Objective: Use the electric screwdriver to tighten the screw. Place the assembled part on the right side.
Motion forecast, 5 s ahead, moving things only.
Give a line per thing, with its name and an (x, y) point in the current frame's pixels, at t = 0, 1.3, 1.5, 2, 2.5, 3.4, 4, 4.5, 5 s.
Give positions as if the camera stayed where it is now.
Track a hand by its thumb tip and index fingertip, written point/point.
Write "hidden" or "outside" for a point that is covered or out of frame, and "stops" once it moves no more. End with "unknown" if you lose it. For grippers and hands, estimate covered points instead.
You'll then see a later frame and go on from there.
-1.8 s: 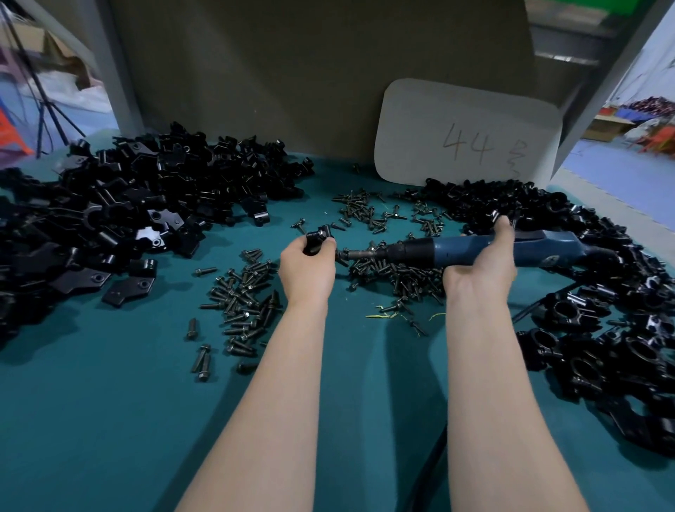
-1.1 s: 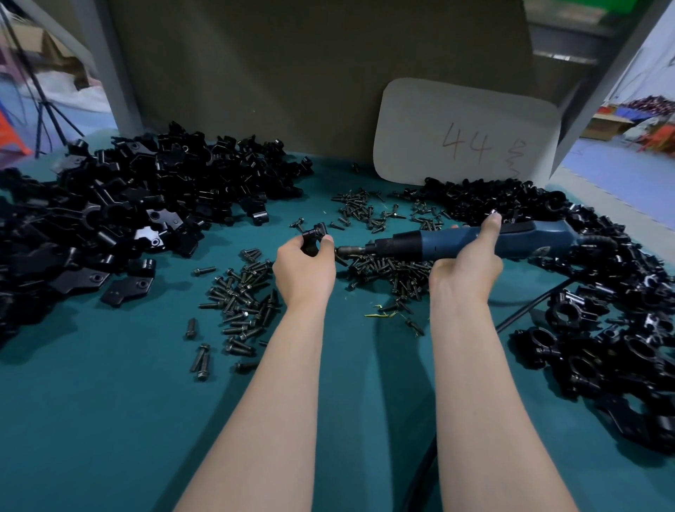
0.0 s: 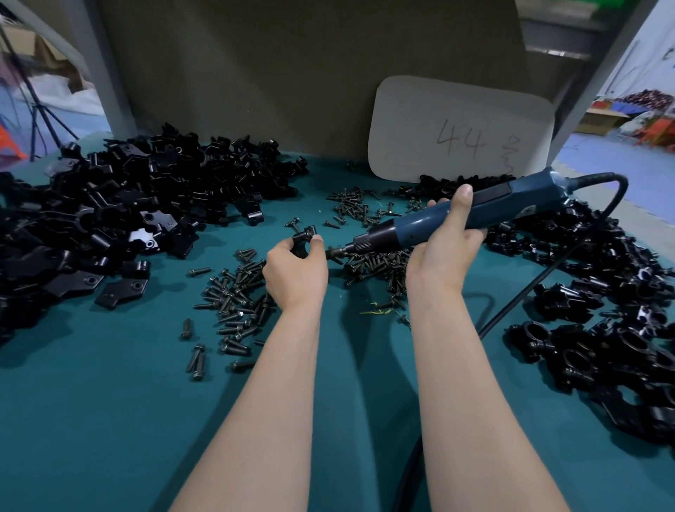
blue electric screwdriver: (443, 220) (435, 216) (435, 215) (446, 206) (449, 256) (425, 278) stops
black clamp assembly: (303, 244) (298, 244) (299, 244) (316, 253) (342, 231) (517, 263) hidden hidden hidden
left hand: (312, 229)/(308, 237) (308, 231)/(306, 243) (310, 232)/(307, 244) (322, 243)/(310, 266) (357, 230)/(347, 200) (531, 273)/(510, 257) (527, 263)/(537, 251) (181, 202)/(186, 192) (158, 201)/(157, 187)
right hand: (461, 190)/(457, 200) (455, 190)/(456, 195) (455, 187)/(457, 189) (472, 170)/(458, 170) (430, 231)/(486, 198) (546, 256)/(530, 260) (568, 261)/(566, 250) (227, 249)/(221, 234) (195, 229)/(195, 222)

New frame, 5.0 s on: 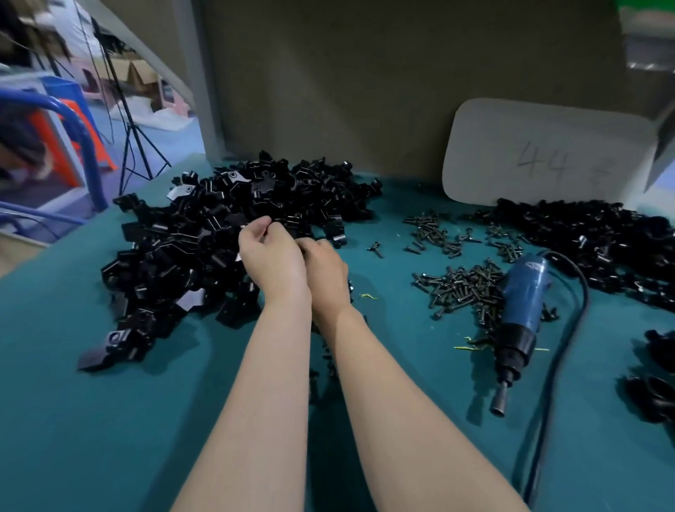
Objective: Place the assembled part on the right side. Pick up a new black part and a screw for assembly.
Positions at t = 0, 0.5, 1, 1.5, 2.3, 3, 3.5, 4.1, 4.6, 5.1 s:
black clamp bracket: hidden (507, 241) (571, 257) (564, 251) (480, 265) (410, 277) (423, 265) (423, 272) (422, 268) (428, 270)
black clamp cap: hidden hidden hidden hidden (612, 246) (458, 256) (456, 256) (429, 260) (437, 260) (442, 262)
left hand: (271, 229)/(270, 216) (509, 219)/(503, 229) (599, 244)/(559, 236) (556, 244)/(570, 225) (559, 234)/(561, 247) (414, 258)/(371, 247) (430, 269)/(437, 254) (446, 268)/(442, 265) (431, 278)/(425, 253) (445, 280)/(432, 253)
right hand: (295, 253)/(292, 245) (529, 228)/(523, 230) (599, 292)/(608, 273) (605, 282)/(611, 277) (635, 244)/(632, 238) (465, 252)/(462, 242) (469, 254)/(468, 250) (470, 265)/(452, 251) (432, 267)/(437, 251) (435, 266)/(446, 250)

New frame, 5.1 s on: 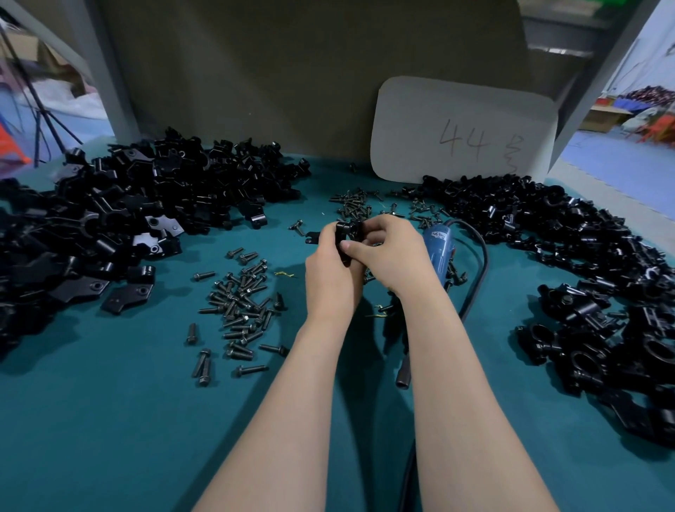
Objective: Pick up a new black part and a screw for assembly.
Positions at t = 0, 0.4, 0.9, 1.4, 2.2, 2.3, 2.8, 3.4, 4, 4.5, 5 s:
black clamp bracket: (340, 243) (339, 242) (339, 241) (338, 241) (316, 239) (312, 241) (313, 245) (311, 247) (326, 251) (330, 250) (334, 251)
black clamp cap: (352, 233) (352, 233) (352, 232) (351, 232) (306, 225) (307, 226) (317, 230) (314, 233) (332, 237) (337, 236) (341, 243)
left hand: (355, 251)/(344, 226) (353, 249)/(345, 227) (352, 248)/(345, 228) (351, 248)/(345, 228) (322, 225)/(323, 231) (325, 228)/(323, 232) (331, 232)/(323, 235) (329, 232)/(320, 236) (339, 243)/(329, 240) (348, 237)/(337, 240) (352, 245)/(346, 243)
right hand: (343, 238)/(356, 221) (341, 238)/(356, 220) (340, 239)/(354, 221) (339, 237)/(354, 221) (343, 278)/(352, 266) (348, 281)/(355, 264) (362, 266)/(358, 253) (353, 265)/(355, 262) (350, 237)/(347, 233) (358, 219)/(361, 218) (345, 228)/(348, 227)

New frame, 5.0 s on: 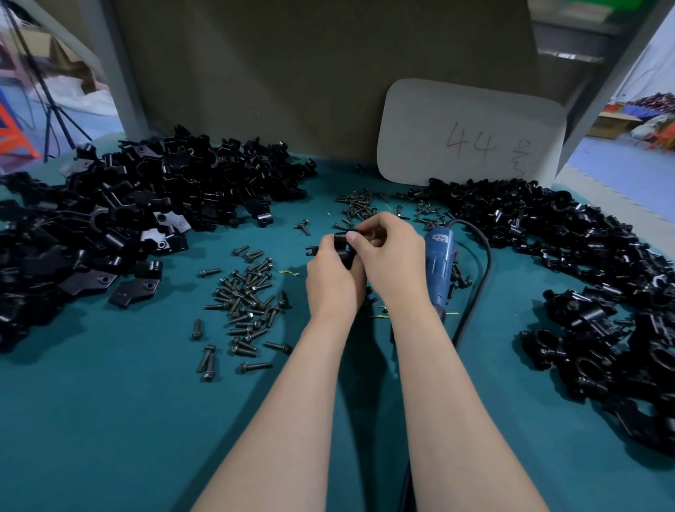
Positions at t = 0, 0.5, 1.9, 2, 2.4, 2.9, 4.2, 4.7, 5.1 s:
black clamp bracket: (340, 251) (342, 251) (343, 249) (343, 248) (315, 246) (312, 244) (339, 248) (329, 239) (329, 242)
black clamp cap: (347, 243) (349, 244) (350, 243) (351, 241) (317, 233) (314, 232) (344, 236) (332, 227) (334, 230)
dark metal screw: hidden hidden hidden hidden hidden (353, 254) (356, 235) (354, 241) (354, 245)
left hand: (358, 245)/(352, 243) (354, 245)/(342, 243) (352, 246)/(340, 245) (354, 245)/(341, 240) (333, 234)/(328, 238) (328, 231)/(329, 240) (355, 236)/(353, 238) (344, 232)/(342, 233) (349, 235)/(348, 229)
right hand: (351, 229)/(355, 227) (353, 224)/(360, 240) (358, 229)/(363, 237) (358, 226)/(361, 240) (357, 295)/(366, 287) (359, 254)/(358, 252) (365, 223)/(359, 227) (363, 233)/(365, 232) (357, 242)/(350, 238)

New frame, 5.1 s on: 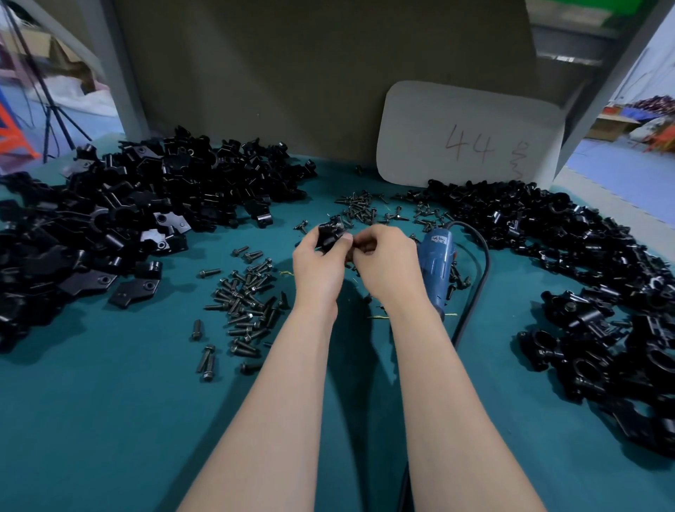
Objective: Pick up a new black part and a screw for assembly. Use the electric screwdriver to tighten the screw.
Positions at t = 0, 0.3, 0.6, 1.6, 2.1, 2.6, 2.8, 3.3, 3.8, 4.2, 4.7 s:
blue electric screwdriver: (436, 287) (436, 287) (436, 287) (436, 287) (427, 294) (449, 261) (452, 246) (472, 247) (476, 249) (472, 248) (470, 246)
black clamp cap: (333, 231) (334, 231) (346, 228) (338, 230) (329, 231) (323, 236) (324, 238) (339, 248) stops
left hand: (348, 236)/(347, 230) (349, 236)/(348, 232) (357, 230)/(350, 216) (354, 233)/(352, 229) (338, 228)/(339, 234) (332, 236)/(328, 240) (335, 239)/(330, 242) (345, 246)/(338, 252) (341, 250)/(333, 254) (342, 251)/(333, 254) (342, 252)/(326, 251)
right hand: (356, 243)/(349, 239) (357, 237)/(355, 243) (362, 234)/(360, 259) (362, 240)/(363, 248) (399, 279)/(450, 252) (442, 228)/(454, 233) (472, 206)/(466, 215) (510, 207)/(495, 225) (514, 214)/(504, 235) (511, 216)/(499, 233) (502, 220)/(498, 235)

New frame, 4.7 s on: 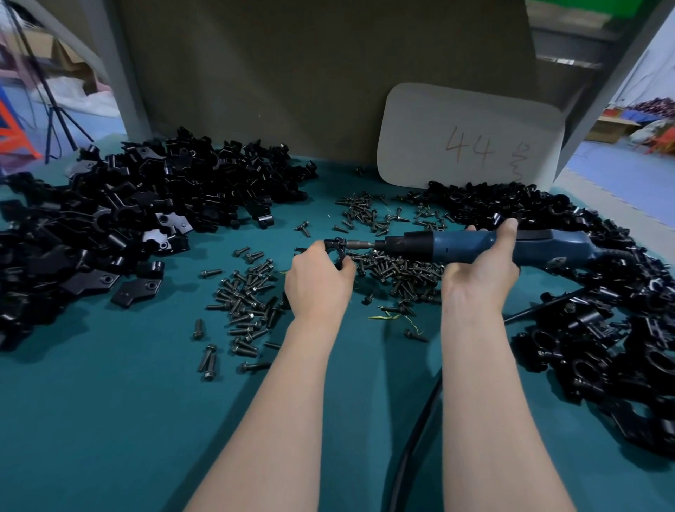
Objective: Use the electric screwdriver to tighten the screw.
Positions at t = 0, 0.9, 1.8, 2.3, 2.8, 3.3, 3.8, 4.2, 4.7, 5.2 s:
blue electric screwdriver: (469, 247) (462, 249) (462, 243) (466, 238) (470, 232) (465, 232) (466, 232) (465, 226) (467, 223) (452, 270)
black clamp bracket: (330, 254) (328, 255) (330, 259) (316, 244) (320, 247) (318, 247) (320, 246) (320, 246) (328, 253) (351, 248)
black clamp cap: (340, 249) (336, 250) (336, 257) (321, 233) (325, 236) (323, 236) (326, 234) (326, 235) (335, 248) (362, 245)
left hand: (342, 252)/(327, 251) (339, 252)/(327, 255) (346, 261)/(328, 274) (325, 234)/(321, 239) (333, 235)/(336, 241) (331, 233)/(334, 238) (331, 229)/(338, 242) (332, 233)/(335, 241) (340, 246)/(341, 260) (362, 247)/(351, 231)
right hand: (501, 222)/(498, 237) (490, 224)/(485, 238) (498, 212)/(490, 218) unknown

